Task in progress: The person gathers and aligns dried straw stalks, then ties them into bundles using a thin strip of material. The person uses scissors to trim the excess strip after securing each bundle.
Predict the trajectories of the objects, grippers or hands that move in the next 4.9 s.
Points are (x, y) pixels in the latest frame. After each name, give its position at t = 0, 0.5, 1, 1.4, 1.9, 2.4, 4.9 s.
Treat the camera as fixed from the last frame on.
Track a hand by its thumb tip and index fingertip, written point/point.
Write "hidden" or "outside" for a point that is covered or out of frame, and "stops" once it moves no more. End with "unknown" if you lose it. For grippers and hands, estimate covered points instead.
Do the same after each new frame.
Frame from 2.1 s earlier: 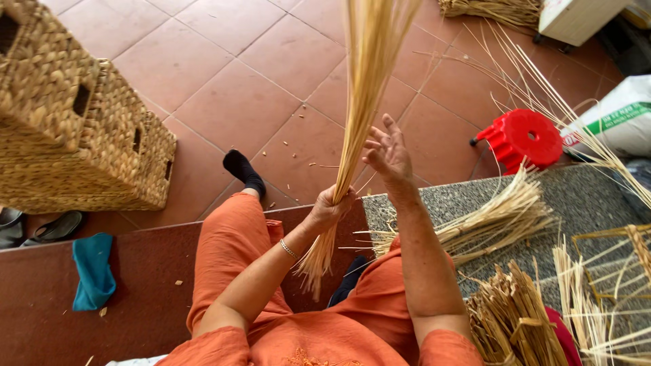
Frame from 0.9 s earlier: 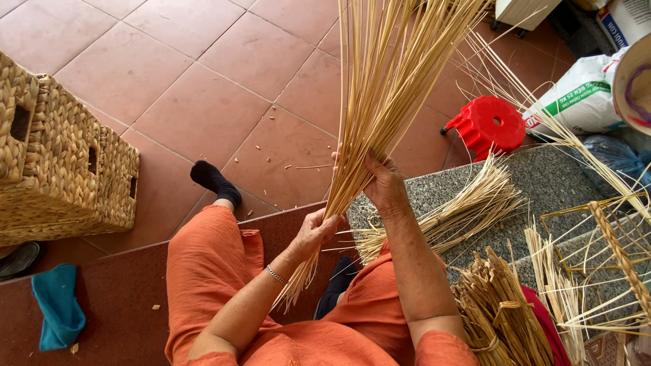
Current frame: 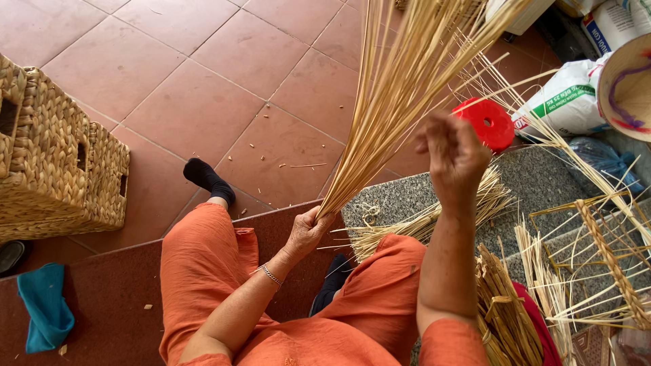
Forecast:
long bundle of golden straw stalks: (370, 137) (381, 143) (330, 140) (303, 158) (304, 166) (333, 154) (291, 156)
left hand: (331, 215)/(333, 214) (331, 220)/(330, 221) (302, 215)/(302, 217) (292, 213)/(292, 221) (300, 213)/(299, 223) (322, 212)/(323, 218) (289, 205)/(288, 213)
right hand: (426, 127)/(426, 120) (422, 58)/(422, 55) outside (629, 231)/(639, 225) (407, 243)/(401, 246) (399, 247)/(392, 243) (632, 227)/(643, 230)

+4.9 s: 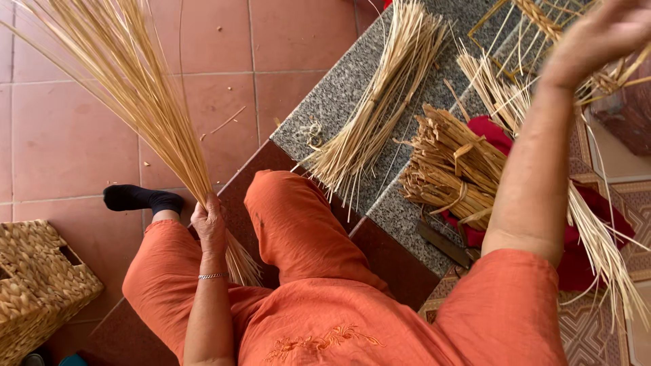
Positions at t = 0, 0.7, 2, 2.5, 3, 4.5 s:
long bundle of golden straw stalks: (171, 137) (190, 135) (247, 66) (242, 79) (254, 76) (240, 86)
left hand: (212, 194)/(219, 203) (223, 188)/(229, 199) (268, 176)/(268, 178) (267, 174)/(265, 177) (265, 177)/(268, 173) (255, 180)/(257, 173)
right hand: outside (335, 177)/(336, 177) outside outside outside outside

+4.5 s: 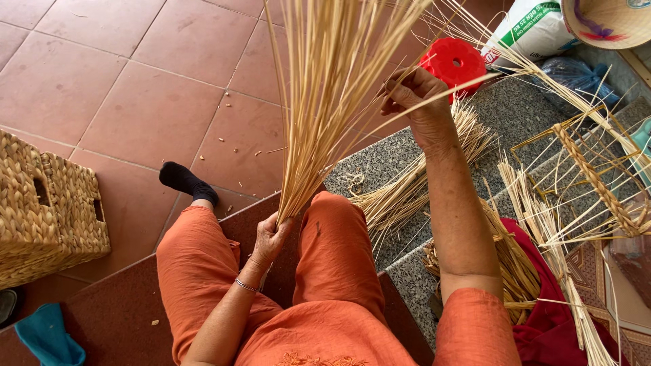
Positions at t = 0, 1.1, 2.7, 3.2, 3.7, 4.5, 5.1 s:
long bundle of golden straw stalks: (310, 137) (287, 145) (244, 155) (230, 174) (236, 166) (308, 140) (318, 143)
left hand: (290, 218)/(293, 213) (281, 215)/(284, 226) (268, 225)/(264, 226) (256, 232)/(252, 234) (258, 228)/(257, 229) (302, 209)/(308, 216) (319, 214)/(316, 213)
right hand: (390, 82)/(389, 81) (383, 86)/(382, 88) (618, 67)/(598, 69) unknown

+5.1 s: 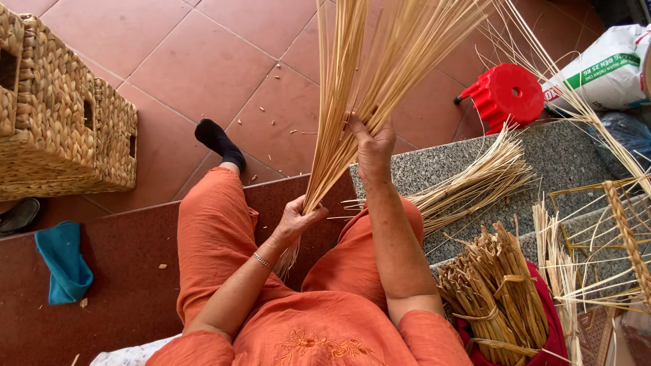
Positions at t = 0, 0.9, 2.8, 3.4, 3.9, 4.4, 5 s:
long bundle of golden straw stalks: (343, 137) (346, 132) (322, 126) (316, 132) (311, 123) (316, 124) (324, 129)
left hand: (324, 211)/(320, 209) (312, 194)/(316, 208) (303, 185)/(307, 200) (299, 188)/(302, 204) (291, 191)/(296, 209) (297, 192)/(300, 209) (303, 190)/(304, 204)
right hand: (352, 118)/(360, 111) (367, 124)/(366, 114) outside/(649, 86) outside (580, 18)/(569, 14) (497, 35)/(495, 37) (506, 49)/(508, 55)

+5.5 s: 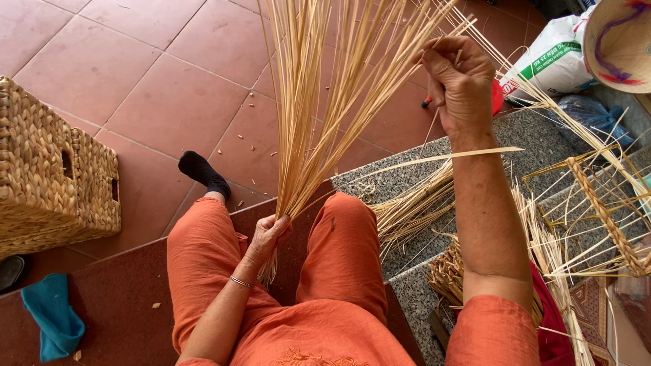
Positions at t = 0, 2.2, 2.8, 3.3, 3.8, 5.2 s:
long bundle of golden straw stalks: (307, 147) (266, 163) (327, 180) (315, 185) (317, 175) (325, 154)
left hand: (285, 217)/(287, 231) (281, 195)/(281, 207) (335, 200)/(332, 191) (317, 214)/(312, 202) (312, 214)/(306, 212) (306, 158)/(310, 139)

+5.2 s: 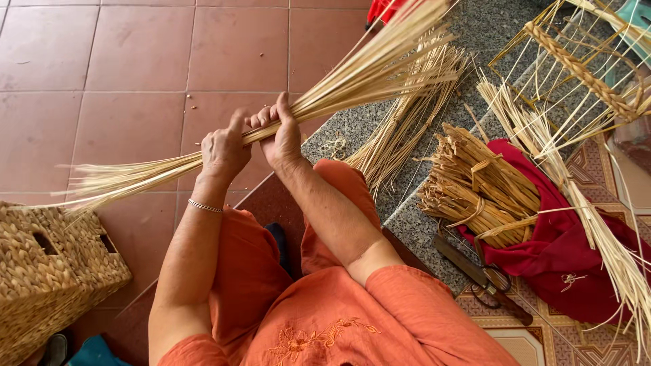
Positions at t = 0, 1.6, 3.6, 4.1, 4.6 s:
long bundle of golden straw stalks: (267, 127) (179, 157) hidden (150, 163) (154, 165)
thin loose straw strands: hidden (452, 3) hidden (203, 142) (193, 144)
left hand: (251, 139)/(245, 117) (181, 156)/(180, 154) unknown
right hand: (287, 93)/(274, 113) outside (257, 131)/(250, 116) (234, 146)/(233, 137) (225, 148)/(221, 131)

